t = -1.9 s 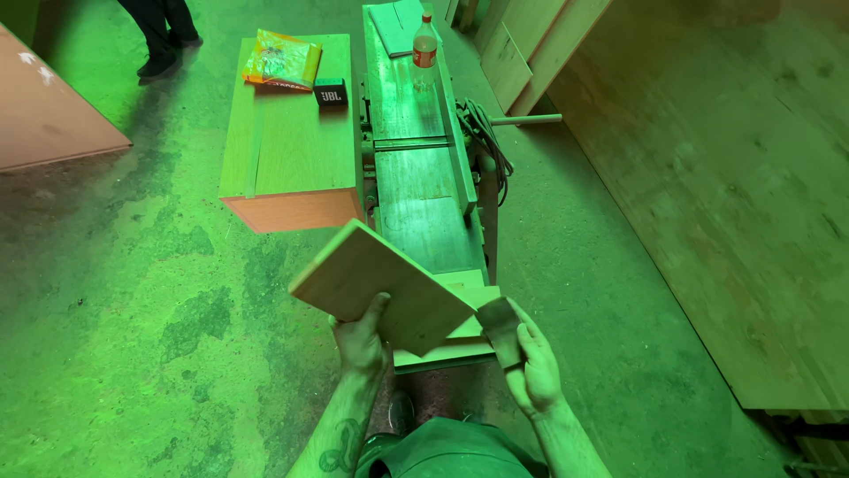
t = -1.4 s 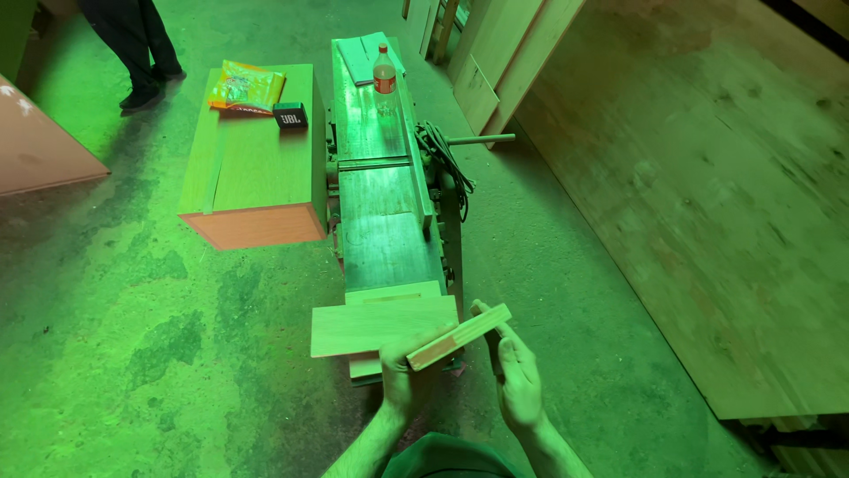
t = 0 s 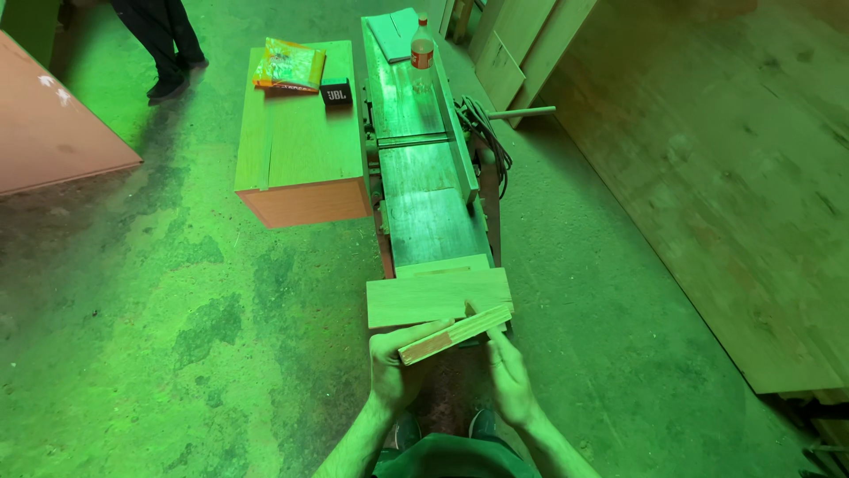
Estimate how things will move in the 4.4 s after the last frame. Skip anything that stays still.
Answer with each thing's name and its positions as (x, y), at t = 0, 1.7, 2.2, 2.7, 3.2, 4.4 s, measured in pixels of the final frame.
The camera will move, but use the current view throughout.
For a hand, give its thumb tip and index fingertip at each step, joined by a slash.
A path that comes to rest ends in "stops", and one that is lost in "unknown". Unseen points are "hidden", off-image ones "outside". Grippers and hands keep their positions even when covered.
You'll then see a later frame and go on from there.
small rectangular wooden board: (455, 336) (499, 332) (466, 303) (428, 289) (430, 286) (519, 363)
dark sandpaper piece: (478, 323) (563, 306) (514, 308) (489, 308) (493, 332) hidden
left hand: (455, 342)/(447, 318) (489, 339)/(485, 316) (467, 321)/(458, 293) (445, 305)/(425, 288) (449, 301)/(416, 275) (516, 387)/(506, 375)
right hand: (485, 340)/(472, 306) (547, 353)/(563, 338) (517, 315)/(506, 286) (494, 308)/(480, 285) (509, 307)/(481, 296) (551, 349)/(523, 336)

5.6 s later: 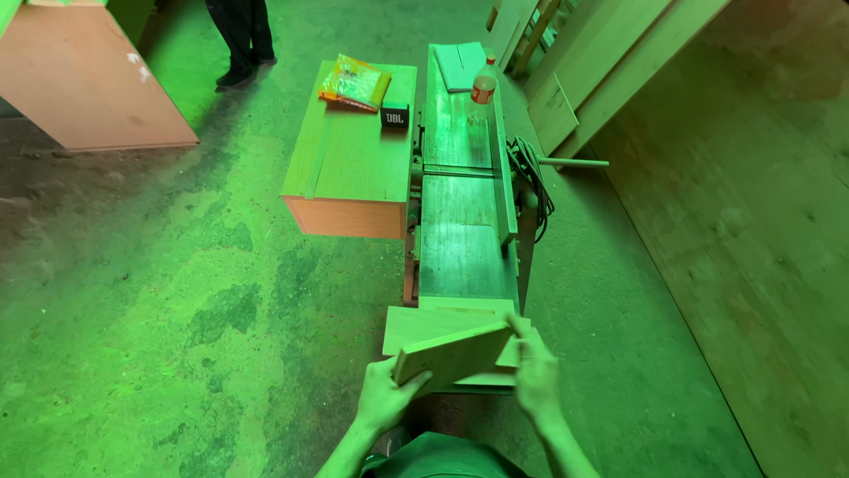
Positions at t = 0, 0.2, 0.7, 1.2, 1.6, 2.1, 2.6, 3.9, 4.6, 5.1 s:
small rectangular wooden board: (454, 356) (461, 351) (470, 348) (464, 343) (463, 342) (463, 328) (478, 327) (476, 328) (482, 320) (487, 325)
dark sandpaper piece: hidden hidden hidden hidden hidden (557, 387) (573, 359) hidden hidden hidden
left hand: (429, 373)/(423, 364) (449, 368)/(437, 371) (443, 374)/(460, 339) (448, 367)/(446, 365) (457, 355)/(456, 347) (460, 339)/(455, 333) (482, 333)/(473, 324) (475, 337)/(475, 333) (487, 331)/(469, 332) (489, 332)/(472, 332)
right hand: (519, 343)/(511, 313) (468, 371)/(460, 327) (486, 363)/(470, 324) (507, 349)/(493, 313) (500, 348)/(488, 320) (568, 383)/(553, 374) (586, 352)/(566, 343) (502, 333)/(499, 304) (503, 340)/(510, 307) (511, 340)/(520, 306)

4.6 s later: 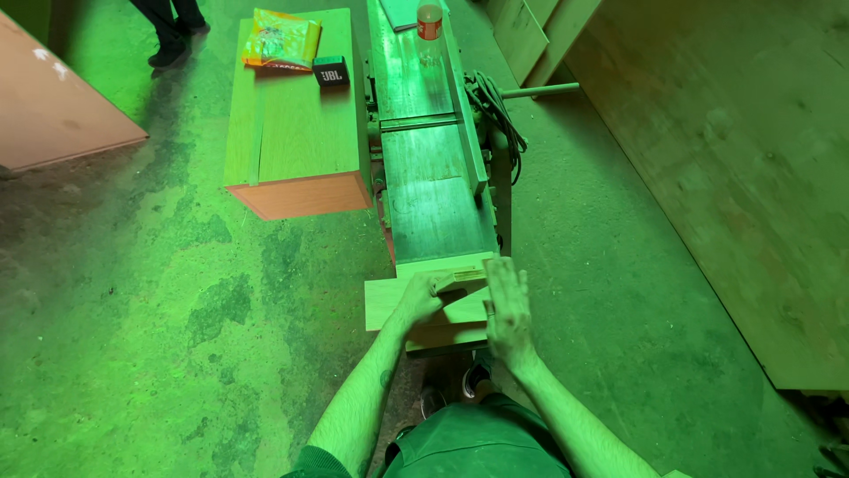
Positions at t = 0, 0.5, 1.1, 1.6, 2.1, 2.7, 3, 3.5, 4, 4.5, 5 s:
right hand: (480, 302)/(483, 266) (488, 300)/(493, 263) (464, 309)/(469, 272) (502, 300)/(500, 277) (469, 307)/(470, 268) (444, 312)/(450, 268) (451, 309)/(466, 264) (451, 304)/(460, 262) (450, 306)/(460, 262) (449, 317)/(454, 273) (450, 308)/(458, 263)

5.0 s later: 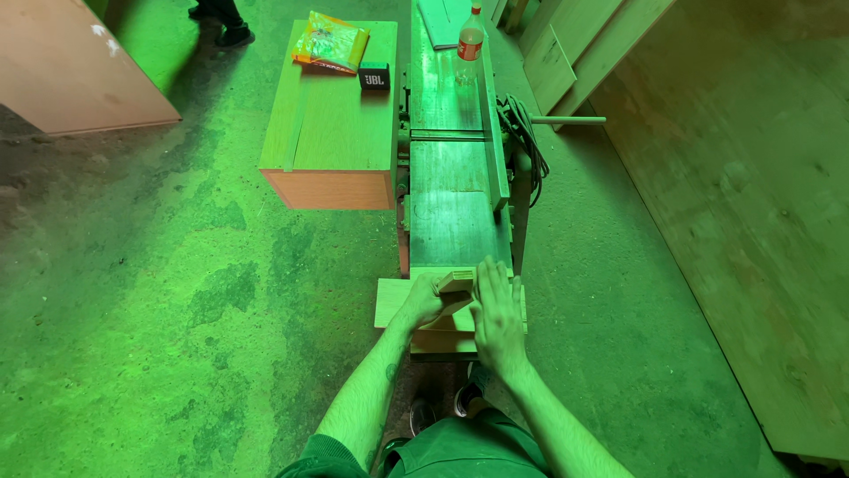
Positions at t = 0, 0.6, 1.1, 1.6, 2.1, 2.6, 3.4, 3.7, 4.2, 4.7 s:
small rectangular wooden board: (463, 287) (454, 290) (464, 291) (472, 288) (477, 298) (459, 305) stops
dark sandpaper piece: hidden hidden hidden hidden (571, 369) (574, 347) hidden hidden hidden hidden
left hand: (469, 297)/(460, 301) (462, 296)/(465, 287) (461, 297)/(464, 297) (475, 297)/(472, 294) (480, 305)/(488, 292) (442, 319)/(435, 285) (431, 318)/(429, 307) stops
right hand: (467, 308)/(478, 267) (466, 292)/(469, 255) (472, 304)/(484, 265) (529, 297)/(524, 271) (590, 359)/(570, 355) (589, 340)/(570, 332) (482, 306)/(495, 279) (446, 316)/(457, 284) (447, 319)/(454, 290) (440, 321)/(443, 294)

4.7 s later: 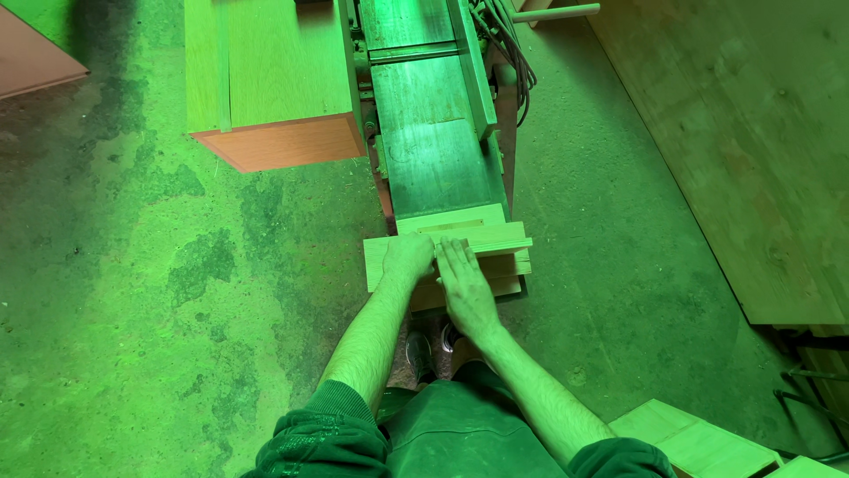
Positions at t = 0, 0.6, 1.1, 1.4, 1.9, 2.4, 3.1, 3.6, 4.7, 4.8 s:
right hand: (441, 276)/(441, 247) (483, 261)/(487, 233) (498, 255)/(502, 228) (455, 271)/(453, 241) (502, 271)/(482, 239) (517, 262)/(500, 230) (488, 266)/(476, 240) (494, 262)/(485, 237) (498, 259)/(480, 232) (475, 267)/(462, 240)

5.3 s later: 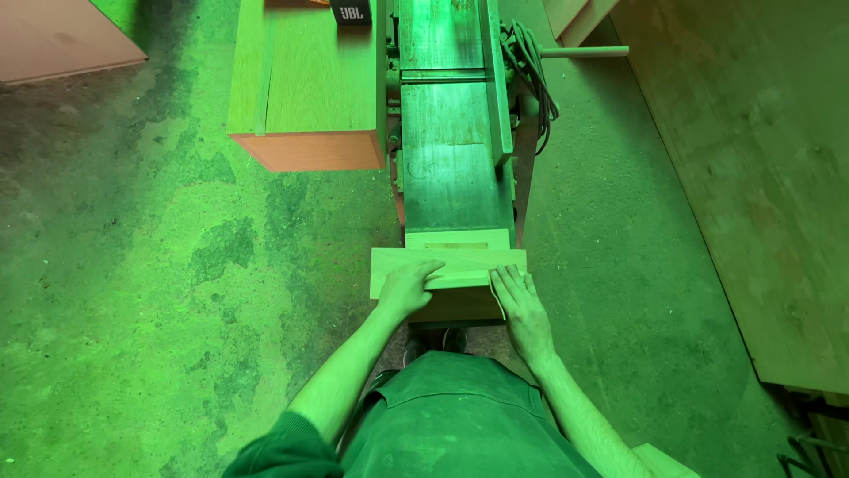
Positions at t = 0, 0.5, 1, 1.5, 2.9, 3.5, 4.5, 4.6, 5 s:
small rectangular wooden board: (455, 284) (462, 277) (465, 263) (467, 267) (473, 270) (474, 270) (470, 263) stops
dark sandpaper piece: (497, 297) (522, 282) (527, 273) (503, 265) (494, 282) (497, 283) (498, 263) (491, 282) (486, 280)
left hand: (424, 293)/(441, 264) (441, 284)/(445, 268) (470, 269)/(477, 250) (461, 277)/(457, 271) (474, 275)/(461, 268) (470, 276)/(461, 270) (475, 275)/(459, 266) (466, 278)/(461, 267) (464, 273)/(459, 262)
right hand: (511, 301)/(492, 271) (522, 288)/(513, 259) (532, 281)/(528, 257) (509, 276)/(493, 247) (491, 287)/(483, 262) (493, 287)/(491, 254) (493, 278)/(495, 247) (486, 282)/(487, 255) (482, 281)/(483, 257)

